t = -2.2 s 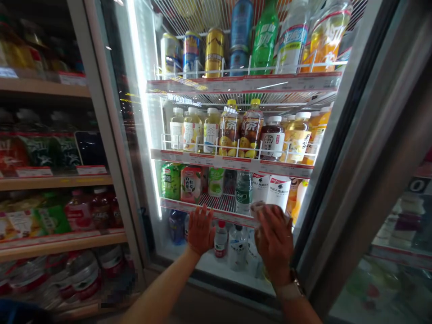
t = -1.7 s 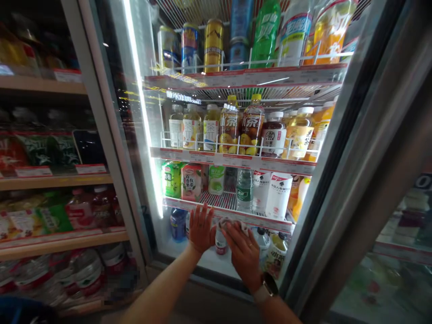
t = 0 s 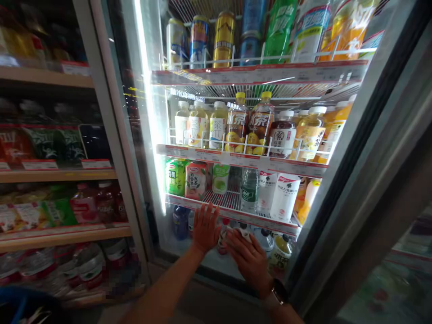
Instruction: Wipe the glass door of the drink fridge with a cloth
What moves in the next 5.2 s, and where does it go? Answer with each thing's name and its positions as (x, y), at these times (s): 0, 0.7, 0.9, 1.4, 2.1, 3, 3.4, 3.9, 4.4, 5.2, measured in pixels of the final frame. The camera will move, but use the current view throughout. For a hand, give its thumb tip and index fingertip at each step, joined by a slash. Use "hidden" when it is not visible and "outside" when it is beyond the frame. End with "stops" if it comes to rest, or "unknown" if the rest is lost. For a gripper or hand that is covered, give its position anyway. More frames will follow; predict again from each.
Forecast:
grey-brown wiping cloth: (236, 238) (250, 231) (232, 239) (283, 224) (260, 225) (243, 231) (290, 220) (232, 241) (303, 221) (252, 229)
right hand: (239, 248)/(224, 242) (251, 240)/(237, 230) (237, 250)/(220, 244) (274, 229)/(275, 216) (258, 231)/(251, 220) (248, 240)/(232, 231) (281, 225)/(290, 213) (239, 251)/(220, 243) (293, 225)/(304, 213) (252, 238)/(240, 228)

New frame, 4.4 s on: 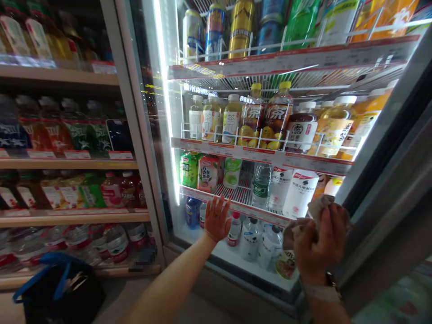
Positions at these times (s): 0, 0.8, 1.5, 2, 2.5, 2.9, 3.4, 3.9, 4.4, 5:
grey-brown wiping cloth: (319, 219) (263, 223) (251, 226) (259, 223) (300, 215) (242, 237) (286, 216) (261, 221) (246, 233) (311, 216)
right hand: (307, 222)/(320, 210) (262, 232)/(251, 221) (254, 236)/(240, 226) (261, 232)/(247, 221) (289, 221)/(296, 208) (243, 244)/(229, 237) (280, 224)/(273, 213) (260, 232)/(249, 219) (247, 242)/(233, 234) (297, 221)/(308, 207)

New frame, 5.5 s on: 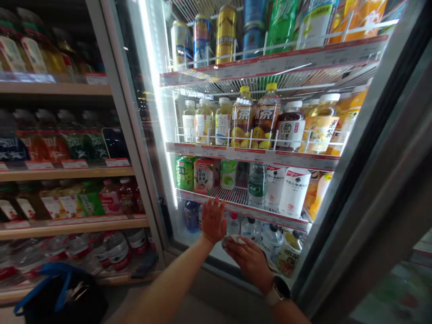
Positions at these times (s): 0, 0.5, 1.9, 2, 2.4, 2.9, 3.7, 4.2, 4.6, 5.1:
grey-brown wiping cloth: (238, 245) (288, 211) (313, 214) (322, 215) (251, 225) (242, 229) (244, 233) (251, 226) (296, 210) (235, 233)
right hand: (236, 252)/(223, 246) (284, 219)/(278, 206) (306, 219)/(309, 204) (312, 219)/(322, 204) (254, 235)/(239, 226) (240, 240)/(228, 235) (244, 243)/(229, 238) (253, 236)/(239, 229) (285, 217)/(289, 202) (238, 245)/(223, 237)

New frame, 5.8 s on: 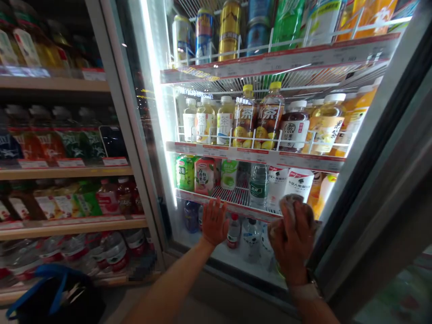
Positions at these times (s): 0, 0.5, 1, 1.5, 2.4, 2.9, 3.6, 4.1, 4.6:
grey-brown wiping cloth: (291, 214) (240, 239) (307, 220) (234, 248) (277, 216) (240, 242) (267, 222) (239, 244) (324, 213)
right hand: (280, 223)/(284, 209) (241, 250)/(228, 245) (293, 222)/(317, 212) (239, 257)/(221, 252) (276, 227)/(272, 213) (243, 252)/(229, 245) (265, 231)/(256, 218) (243, 253)/(229, 247) (309, 215)/(327, 200)

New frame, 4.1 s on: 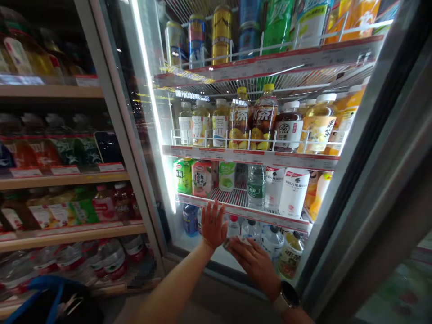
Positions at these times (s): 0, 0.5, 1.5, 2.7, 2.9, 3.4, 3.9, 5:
grey-brown wiping cloth: (238, 246) (319, 211) (305, 215) (269, 220) (238, 243) (274, 220) (257, 226) (249, 228)
right hand: (242, 255)/(228, 249) (306, 214)/(322, 199) (291, 220)/(301, 208) (267, 231)/(260, 218) (243, 251)/(226, 245) (272, 228)/(263, 217) (256, 234)/(245, 223) (253, 240)/(238, 233)

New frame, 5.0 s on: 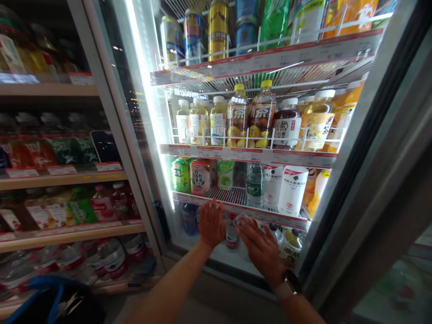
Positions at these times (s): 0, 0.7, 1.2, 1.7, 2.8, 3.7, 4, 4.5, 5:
grey-brown wiping cloth: (248, 227) (289, 214) (237, 242) (276, 210) (263, 220) (239, 238) (263, 217) (240, 243) (278, 209)
right hand: (251, 239)/(237, 231) (282, 222)/(277, 210) (238, 253)/(225, 247) (268, 219)/(259, 209) (260, 230)/(248, 221) (233, 248)/(226, 245) (259, 226)/(247, 216) (240, 252)/(226, 245) (271, 219)/(264, 204)

